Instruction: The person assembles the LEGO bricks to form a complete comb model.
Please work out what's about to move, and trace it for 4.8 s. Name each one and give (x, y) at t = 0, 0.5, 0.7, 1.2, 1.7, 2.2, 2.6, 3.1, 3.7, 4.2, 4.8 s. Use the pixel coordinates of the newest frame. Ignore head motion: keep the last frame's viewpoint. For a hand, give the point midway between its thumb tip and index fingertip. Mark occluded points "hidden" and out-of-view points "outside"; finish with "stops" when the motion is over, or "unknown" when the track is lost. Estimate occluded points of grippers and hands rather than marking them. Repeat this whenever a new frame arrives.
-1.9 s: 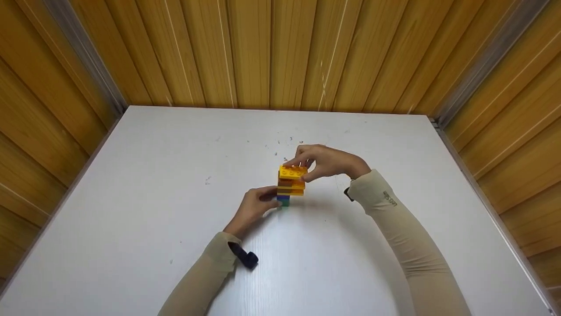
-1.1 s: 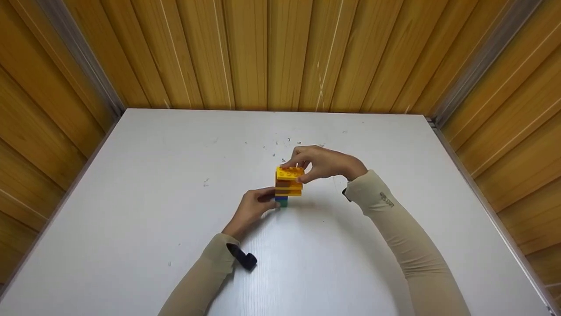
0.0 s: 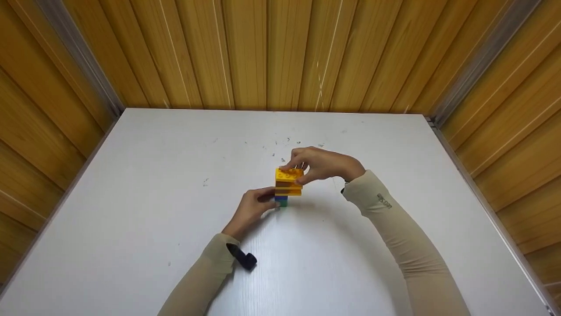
right hand: (294, 180) (294, 181) (294, 181) (294, 181) (297, 177) (313, 170) (329, 168) (347, 176) (358, 188) (357, 194) (356, 193)

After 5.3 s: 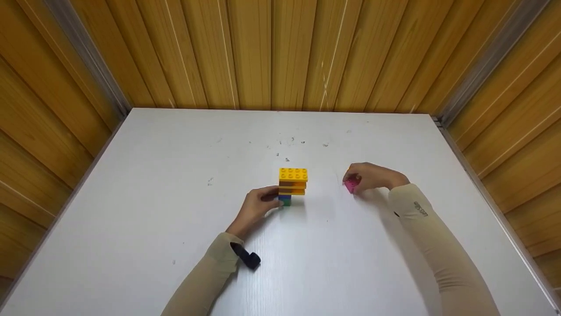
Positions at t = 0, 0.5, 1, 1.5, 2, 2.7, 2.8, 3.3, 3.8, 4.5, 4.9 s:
pink square LEGO brick: (352, 184) (343, 180) (334, 176) (326, 171) (318, 164) (308, 157) (307, 157) (299, 160) (290, 165) stops
right hand: (354, 190) (344, 184) (333, 180) (326, 176) (318, 170) (308, 162) (307, 162) (299, 164) (290, 170) (289, 173) (288, 173)

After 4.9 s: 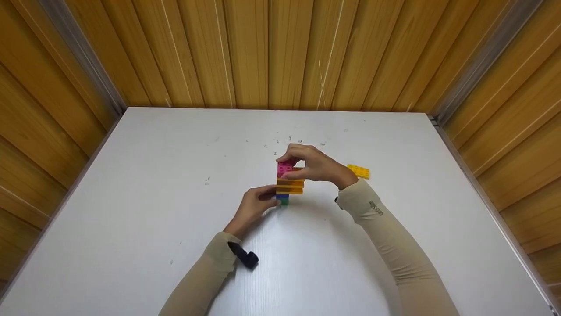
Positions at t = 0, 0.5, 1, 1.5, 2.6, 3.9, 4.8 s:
right hand: (285, 174) (285, 175) (287, 176) (290, 174) (329, 162) (359, 170) (357, 176)

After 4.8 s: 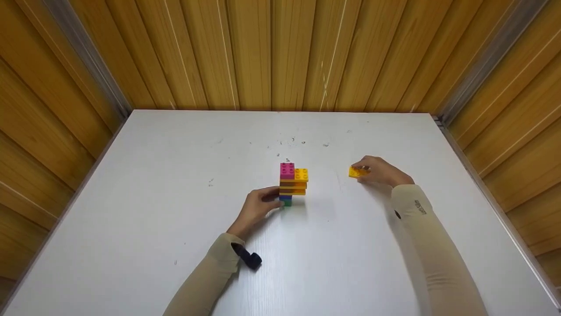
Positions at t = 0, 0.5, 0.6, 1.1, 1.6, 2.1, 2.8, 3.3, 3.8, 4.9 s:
flat yellow LEGO plate: (359, 173) (356, 175) (355, 176) (351, 176) (342, 172) (336, 169) (330, 168) (324, 165) (317, 160) (301, 162)
right hand: (361, 176) (357, 178) (356, 179) (352, 178) (343, 176) (338, 173) (331, 172) (325, 168) (318, 163) (300, 166)

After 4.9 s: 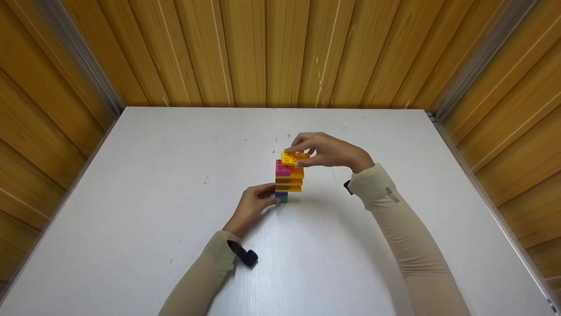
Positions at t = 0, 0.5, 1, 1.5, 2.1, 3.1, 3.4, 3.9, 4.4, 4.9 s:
stack of green, blue, brown and yellow LEGO bricks: (283, 189) (283, 189) (283, 189) (283, 188) (284, 189) (285, 182) (287, 176) (287, 169) (288, 165) (287, 164)
flat yellow LEGO plate: (291, 174) (291, 174) (291, 174) (291, 174) (291, 174) (292, 165) (293, 155) (292, 146) stops
pink square LEGO brick: (282, 169) (282, 169) (282, 169) (282, 169) (282, 169) (284, 160) (287, 151) (286, 141) stops
flat yellow LEGO plate: (295, 159) (291, 162) (290, 163) (290, 164) (291, 163) (290, 151) (292, 142) (292, 134) stops
left hand: (282, 195) (283, 194) (284, 194) (283, 194) (283, 194) (285, 190) (287, 184) (287, 179) (287, 176) (288, 174)
right hand: (296, 162) (292, 166) (290, 167) (290, 167) (289, 168) (291, 155) (295, 147) (304, 138) (304, 150) (304, 153)

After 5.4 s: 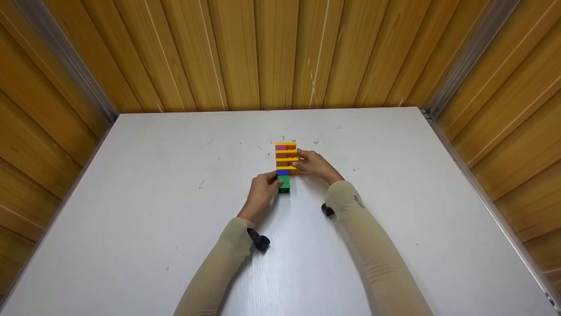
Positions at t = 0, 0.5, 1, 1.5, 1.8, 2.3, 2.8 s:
left hand: (284, 178) (283, 173) (257, 157) (226, 152) (221, 153) (228, 156) unknown
right hand: (298, 158) (302, 155) (325, 141) (361, 136) unknown

